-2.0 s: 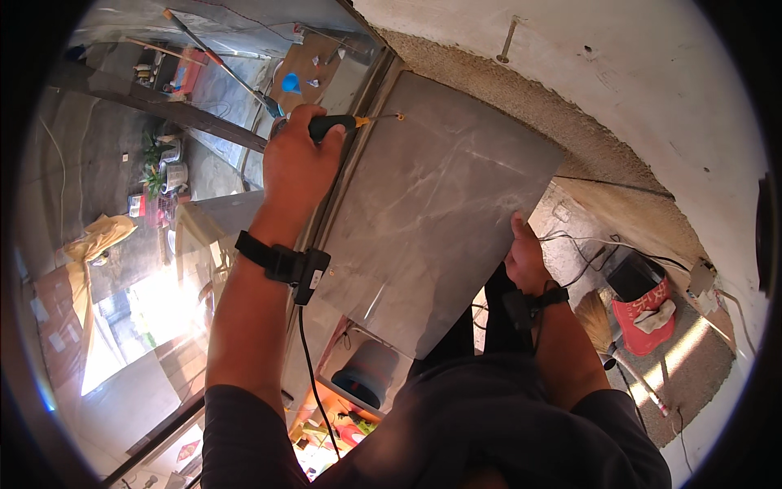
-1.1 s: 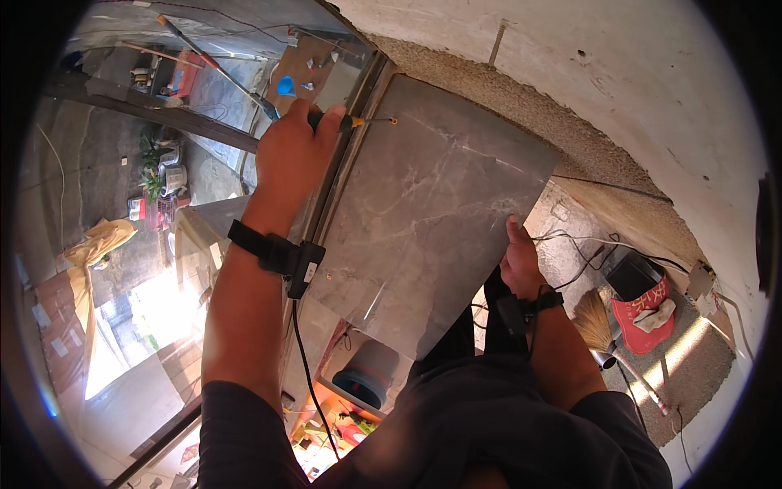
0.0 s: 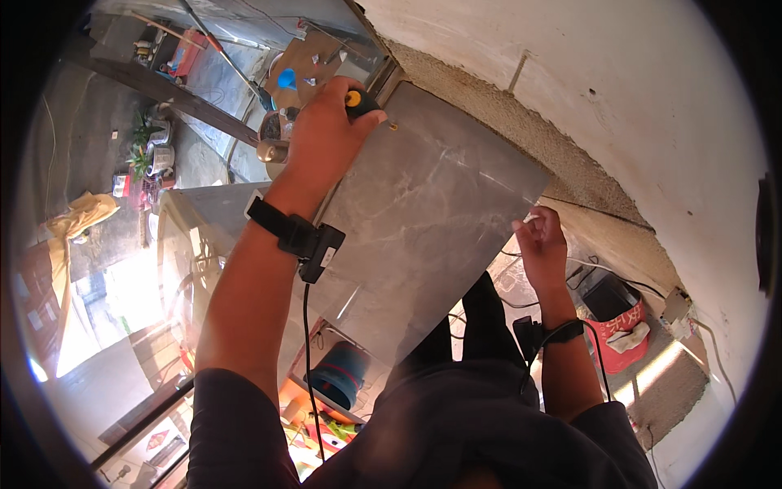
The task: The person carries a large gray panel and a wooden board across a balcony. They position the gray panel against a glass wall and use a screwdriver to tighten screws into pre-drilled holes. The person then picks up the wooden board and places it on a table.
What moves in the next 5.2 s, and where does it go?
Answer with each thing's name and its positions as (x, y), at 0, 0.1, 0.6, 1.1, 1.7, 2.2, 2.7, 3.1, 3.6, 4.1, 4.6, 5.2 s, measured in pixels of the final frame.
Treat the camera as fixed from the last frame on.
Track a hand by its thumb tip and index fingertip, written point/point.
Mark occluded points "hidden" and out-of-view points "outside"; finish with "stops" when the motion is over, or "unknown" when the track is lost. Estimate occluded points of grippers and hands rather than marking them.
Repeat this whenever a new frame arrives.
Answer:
screwdriver with dark green and yellow handle: (365, 108) (367, 112) (374, 124) (383, 106) (383, 110) (381, 108) (383, 100) (381, 100) (389, 95) (393, 95) (383, 100) (389, 95)
left hand: (379, 116)/(358, 92) (383, 119)/(362, 97) (389, 134)/(375, 115) (355, 343)/(347, 331) (389, 411)/(388, 405) (403, 416)/(402, 409) stops
right hand: (513, 225)/(530, 210) (464, 202)/(480, 158) (382, 131)/(351, 112) (384, 109)/(388, 88) (383, 102)/(383, 84) (381, 105)/(375, 82) (383, 95)/(379, 75) (376, 94)/(374, 74) (383, 82)/(379, 63) (392, 80)/(390, 62) (377, 91)/(377, 69) (392, 91)/(388, 68)

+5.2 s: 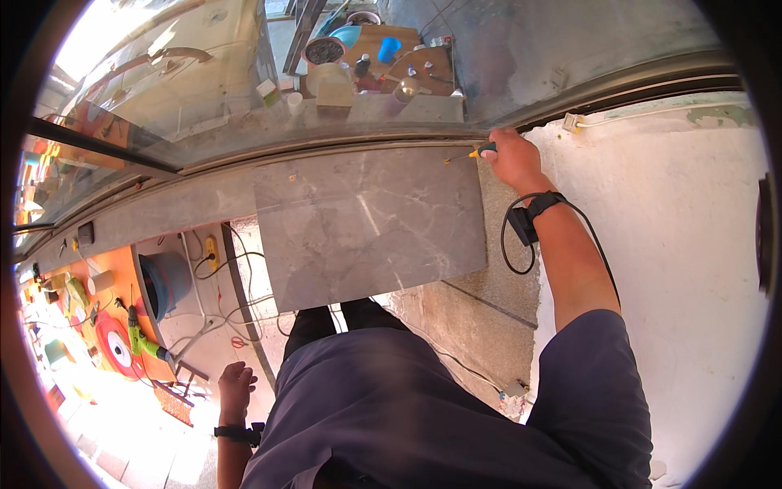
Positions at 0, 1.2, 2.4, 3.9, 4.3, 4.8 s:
left hand: (248, 371)/(245, 364) (252, 370)/(249, 364) (258, 371)/(253, 365) (266, 370)/(261, 364) (261, 366)/(256, 361) (260, 366)/(254, 360)

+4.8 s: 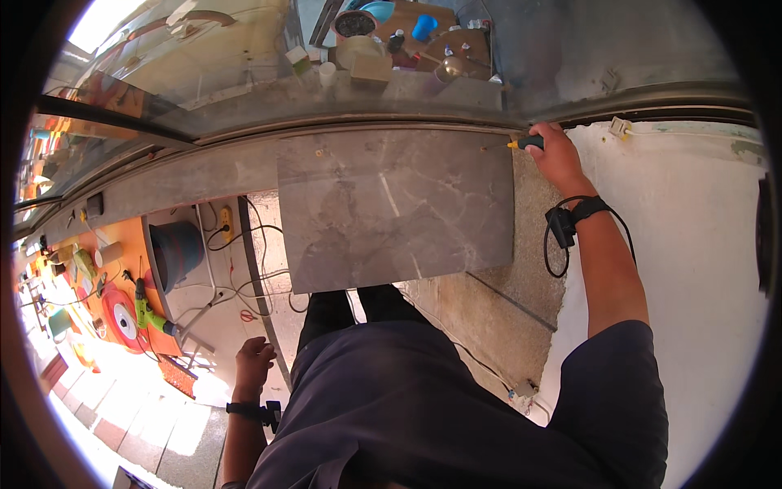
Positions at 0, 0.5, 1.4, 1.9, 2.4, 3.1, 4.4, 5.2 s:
right hand: (526, 145)/(537, 133) (528, 147)/(540, 136) (533, 149)/(544, 151) (530, 145)/(543, 141) (531, 151)/(544, 148) (528, 159)/(544, 158) (518, 148)/(527, 135) (524, 143)/(539, 142)

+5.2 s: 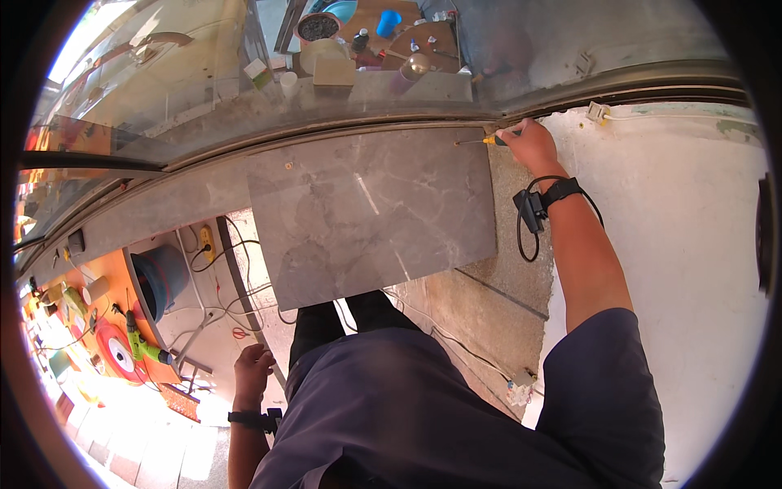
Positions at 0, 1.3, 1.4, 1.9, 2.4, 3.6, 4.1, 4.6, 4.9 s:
right hand: (500, 133)/(515, 131) (497, 146)/(505, 131) (500, 143)/(508, 131) (498, 145)/(508, 134) (492, 146)/(498, 133) (498, 146)/(509, 137) (495, 135)/(506, 128) (502, 150)/(505, 135) (498, 147)/(507, 135)

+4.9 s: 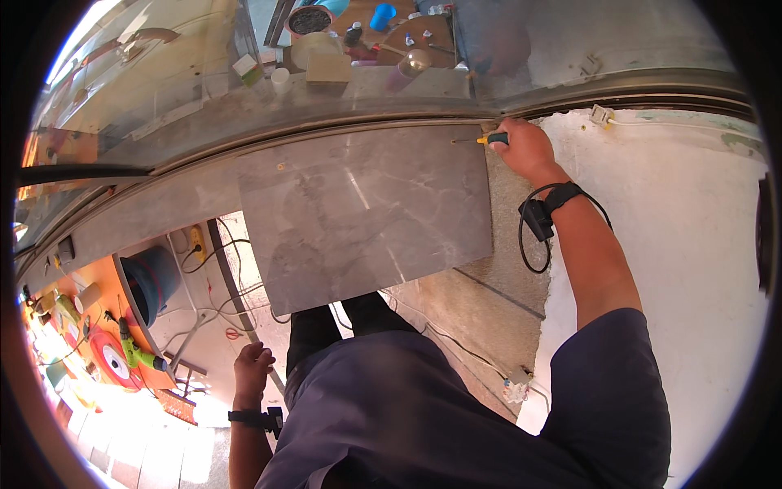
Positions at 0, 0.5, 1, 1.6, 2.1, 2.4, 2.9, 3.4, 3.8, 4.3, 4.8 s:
screwdriver with dark green and yellow handle: (489, 139) (486, 136) (487, 136) (490, 137) (487, 135) (488, 137) (487, 138) (468, 158) (251, 301) (180, 216) (184, 178)
left hand: (267, 353)/(263, 345) (262, 359)/(258, 351) (265, 352)/(262, 345) (264, 350)/(261, 343) (257, 350)/(254, 343) (262, 344)/(259, 337) (262, 346)/(258, 339) (248, 337)/(245, 332) (252, 299)/(262, 293) (182, 207)/(190, 212) (183, 213)/(191, 217)
right hand: (495, 145)/(504, 133) (492, 144)/(499, 129) (492, 140)/(501, 131) (494, 139)/(506, 133) (492, 142)/(500, 130) (492, 140)/(502, 130) (492, 140)/(505, 133) (476, 158)/(485, 155) (282, 288)/(282, 286) (394, 276)/(392, 275) (430, 267)/(419, 266)

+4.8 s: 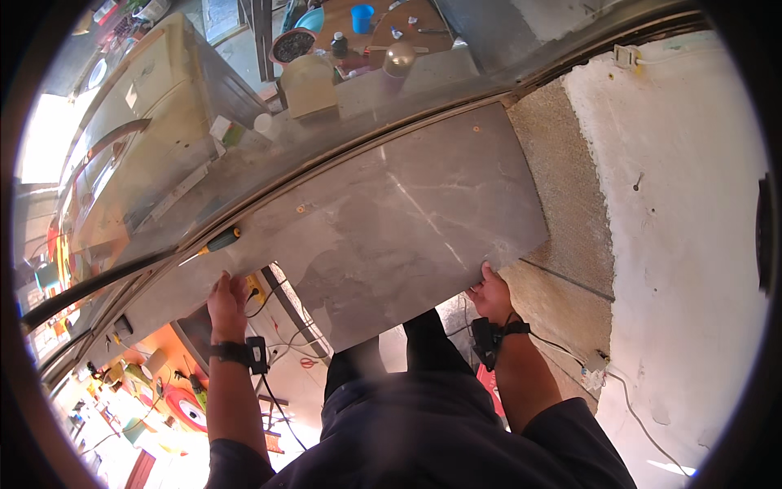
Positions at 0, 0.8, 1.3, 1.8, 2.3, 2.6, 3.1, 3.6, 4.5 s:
left hand: (223, 274)/(232, 275) (305, 311)/(312, 316) (305, 313)/(313, 316) (310, 310)/(317, 313) (323, 327)/(325, 328) (321, 346)/(323, 345) (306, 374)/(311, 372) (342, 416)/(345, 413) (371, 446)/(375, 439)
right hand: (486, 264)/(476, 265) (480, 265)/(473, 263) (478, 265)/(471, 263) (486, 263)/(473, 262) (479, 269)/(474, 271) (481, 265)/(475, 267) (464, 280)/(466, 268) (454, 252)/(448, 231) (428, 339)/(423, 326)

